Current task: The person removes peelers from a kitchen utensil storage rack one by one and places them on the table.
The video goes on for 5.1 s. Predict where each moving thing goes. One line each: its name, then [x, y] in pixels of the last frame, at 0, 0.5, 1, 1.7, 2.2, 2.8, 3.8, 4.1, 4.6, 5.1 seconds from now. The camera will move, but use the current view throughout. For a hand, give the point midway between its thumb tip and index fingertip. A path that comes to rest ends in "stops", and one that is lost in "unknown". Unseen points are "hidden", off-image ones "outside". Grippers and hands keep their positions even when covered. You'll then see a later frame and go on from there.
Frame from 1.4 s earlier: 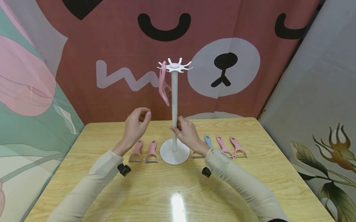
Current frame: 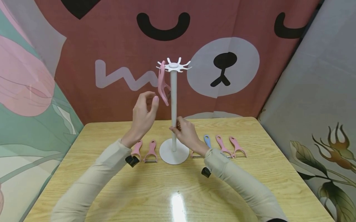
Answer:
pink peeler: [161, 84] [161, 84] [161, 84] [161, 83] [159, 81] [157, 81] [154, 85] [151, 86] [148, 89] [144, 92]
left hand: [157, 96] [160, 92] [162, 90] [163, 90] [162, 88] [160, 88] [157, 91] [154, 91] [150, 95] [147, 97]

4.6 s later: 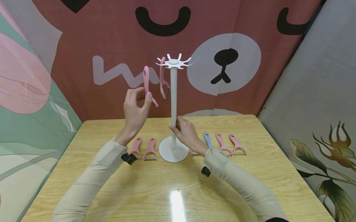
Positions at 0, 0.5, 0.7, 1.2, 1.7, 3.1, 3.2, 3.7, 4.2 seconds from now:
pink peeler: [147, 86] [144, 90] [141, 91] [139, 94] [139, 98] [135, 108] [134, 110] [131, 114] [128, 119]
left hand: [149, 92] [147, 95] [144, 96] [142, 100] [142, 102] [137, 112] [137, 114] [133, 118] [129, 123]

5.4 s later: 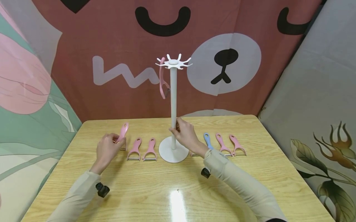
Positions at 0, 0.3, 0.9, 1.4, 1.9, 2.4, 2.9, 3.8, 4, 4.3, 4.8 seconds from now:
pink peeler: [122, 136] [121, 139] [119, 144] [112, 150] [109, 154] [107, 154] [110, 155] [109, 158] stops
left hand: [123, 139] [122, 142] [120, 149] [118, 154] [119, 157] [119, 156] [118, 152] [119, 143] [120, 142] [122, 139] [125, 135]

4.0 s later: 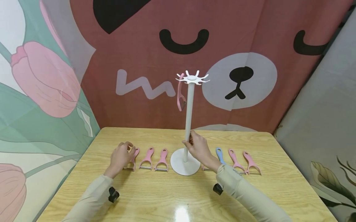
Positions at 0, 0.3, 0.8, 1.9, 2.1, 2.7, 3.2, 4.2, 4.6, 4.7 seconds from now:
left hand: [135, 148] [137, 145] [140, 142] [150, 130] [152, 126] [161, 112] [169, 102] [178, 91] stops

